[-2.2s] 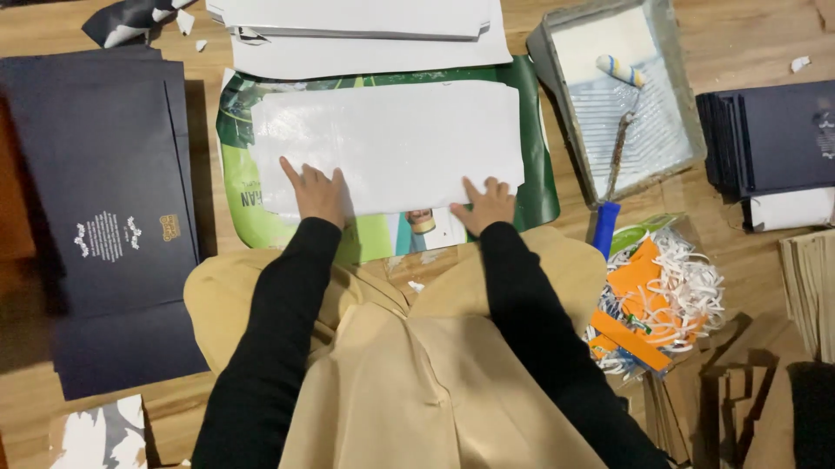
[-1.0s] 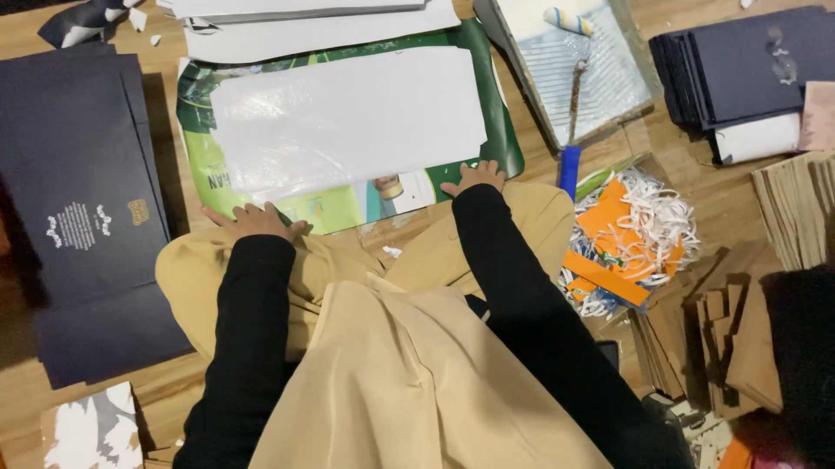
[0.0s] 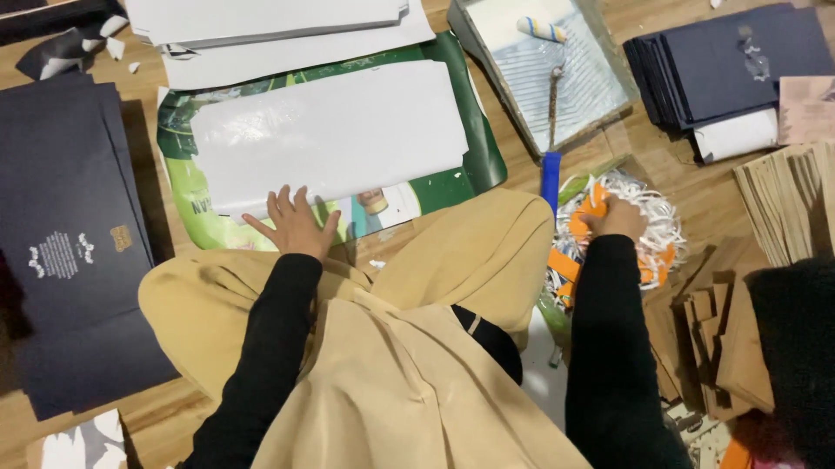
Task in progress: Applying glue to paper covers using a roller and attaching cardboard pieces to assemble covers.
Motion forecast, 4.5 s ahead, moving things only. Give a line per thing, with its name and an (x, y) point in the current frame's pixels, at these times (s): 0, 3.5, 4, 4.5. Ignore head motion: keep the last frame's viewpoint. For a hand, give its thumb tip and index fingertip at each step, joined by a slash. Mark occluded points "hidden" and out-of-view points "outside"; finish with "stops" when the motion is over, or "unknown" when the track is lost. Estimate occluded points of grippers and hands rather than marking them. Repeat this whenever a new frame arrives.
left hand: (333, 211)/(301, 190) outside unknown
right hand: (584, 218)/(609, 205) (385, 176)/(384, 160) (385, 180)/(386, 167) (319, 234)/(306, 191)

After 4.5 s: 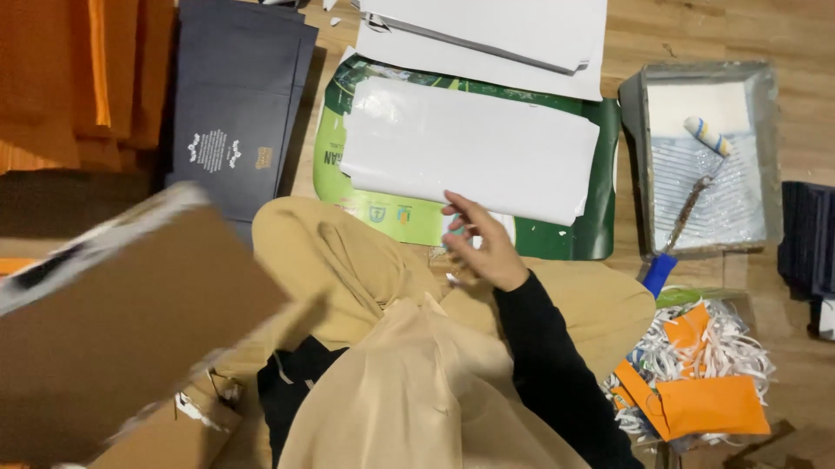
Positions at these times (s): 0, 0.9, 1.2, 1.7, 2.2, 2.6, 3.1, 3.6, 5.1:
large brown cardboard panel: (117, 332) (449, 171) (455, 161) (456, 152) stops
left hand: (21, 316)/(42, 298) (392, 174)/(388, 160) (402, 164)/(400, 149) (405, 151)/(403, 137) (405, 150)/(403, 137) (405, 150)/(404, 138) (404, 152)/(404, 138) (401, 150)/(402, 136) (397, 155)/(398, 141)
right hand: (443, 237)/(446, 194) (495, 193)/(506, 181) (500, 185)/(515, 167) (498, 176)/(511, 161) (498, 171)/(509, 151) (498, 173)/(509, 151) (497, 176)/(508, 152) (494, 173)/(505, 150) (501, 167)/(509, 155)

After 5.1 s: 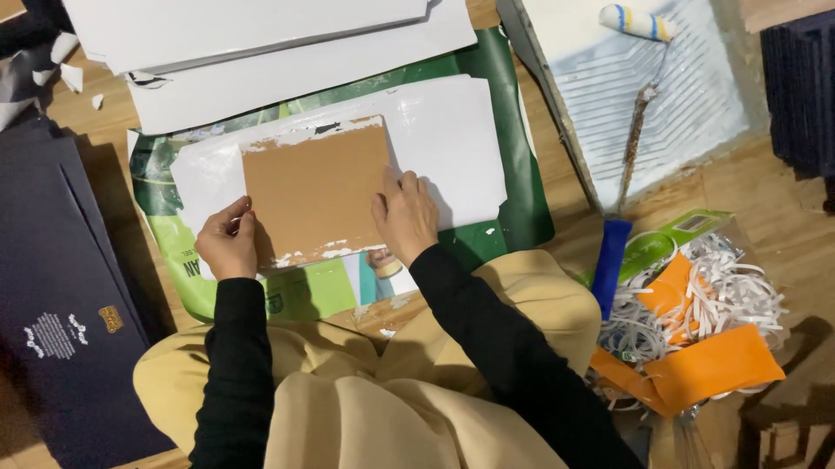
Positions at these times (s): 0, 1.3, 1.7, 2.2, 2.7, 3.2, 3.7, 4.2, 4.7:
large brown cardboard panel: (320, 193) (332, 181) stops
left hand: (249, 217)/(242, 200) (266, 211)/(257, 193) (266, 209)/(260, 191) (265, 205)/(260, 192) (267, 208)/(261, 192) (267, 208)/(261, 193) (269, 209)/(264, 192) (279, 222)/(273, 202) (290, 226)/(290, 205)
right hand: (376, 198)/(386, 171) (396, 194)/(406, 153) stops

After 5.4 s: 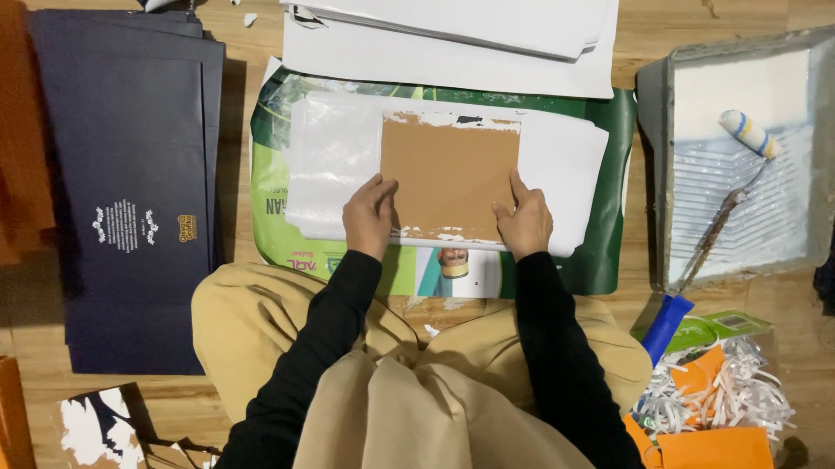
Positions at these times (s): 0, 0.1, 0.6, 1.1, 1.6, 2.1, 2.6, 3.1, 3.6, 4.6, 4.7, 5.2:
large brown cardboard panel: (450, 177) (451, 177) (451, 174) (447, 171) (445, 172) (451, 182) (466, 183) (458, 163) stops
narrow cardboard piece with white torn patches: (100, 431) (100, 431) (100, 431) (100, 431) (100, 431) (100, 431) (100, 431) (90, 449) outside (357, 159) (352, 155) (351, 152)
left hand: (386, 200)/(392, 181) (387, 199)/(393, 181) (392, 204)/(393, 184) (393, 206)/(391, 185) (380, 195)/(407, 149) (401, 189)/(417, 143) (421, 211)/(430, 182) (138, 415)/(63, 439) outside (303, 154)/(290, 137) (314, 155)/(300, 133) (326, 163)/(318, 134)
right hand: (497, 207)/(514, 174) (497, 207)/(515, 174) (499, 204)/(516, 172) (496, 203)/(513, 170) (496, 202)/(511, 171) (482, 203)/(486, 148) (480, 201)/(479, 156) (468, 202)/(487, 171) (423, 227)/(417, 214) (401, 160)/(410, 152) (396, 156)/(405, 149) (388, 152)/(399, 145)

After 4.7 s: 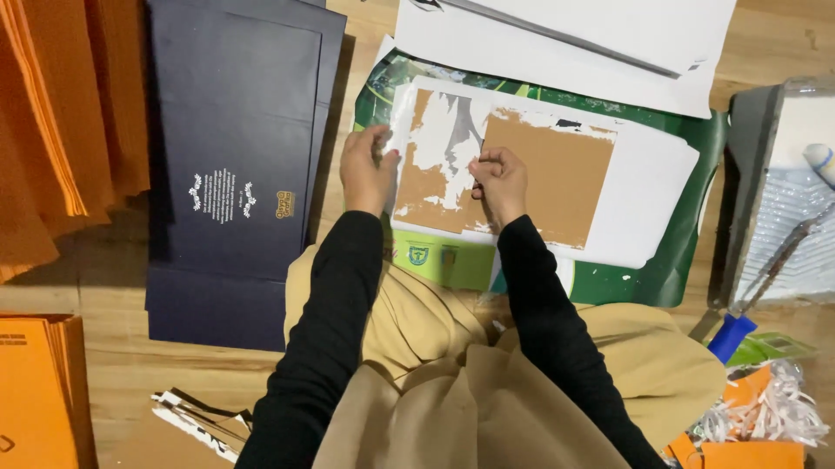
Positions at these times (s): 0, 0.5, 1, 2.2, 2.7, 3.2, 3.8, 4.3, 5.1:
narrow cardboard piece with white torn patches: (441, 160) (437, 158) (435, 156) (433, 161) (432, 163) (431, 163) (430, 163) (429, 165) (421, 164)
left hand: (397, 155)/(387, 131) (403, 164)/(400, 134) (404, 167)/(399, 132) (386, 182)/(398, 140) (387, 192)/(398, 140) (389, 193)/(398, 140) (389, 194)/(397, 140) (389, 194)/(396, 142) (452, 241)/(464, 192)
right hand: (472, 164)/(480, 158) (465, 160)/(475, 153) (463, 164)/(479, 139) (461, 174)/(473, 143) (462, 175)/(473, 144) (460, 175)/(472, 142) (460, 177)/(470, 145) (458, 176)/(469, 145) (549, 250)/(574, 204)

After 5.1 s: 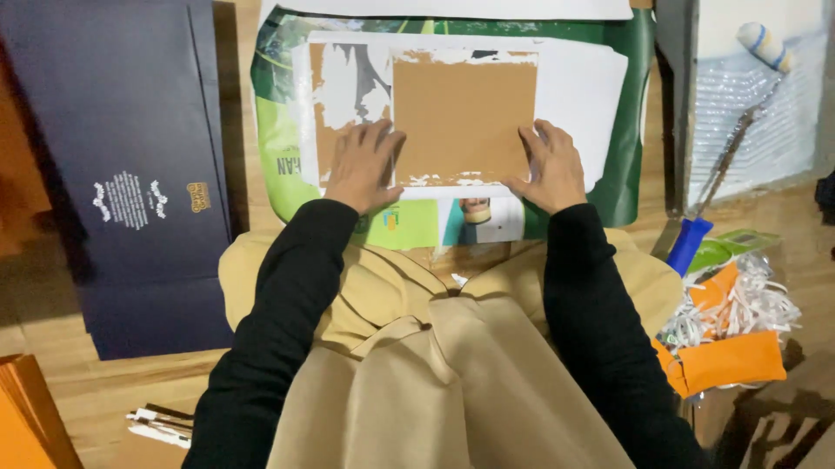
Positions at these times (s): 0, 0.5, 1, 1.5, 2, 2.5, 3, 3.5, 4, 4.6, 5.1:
right hand: (503, 183)/(522, 128) (514, 191)/(537, 132) stops

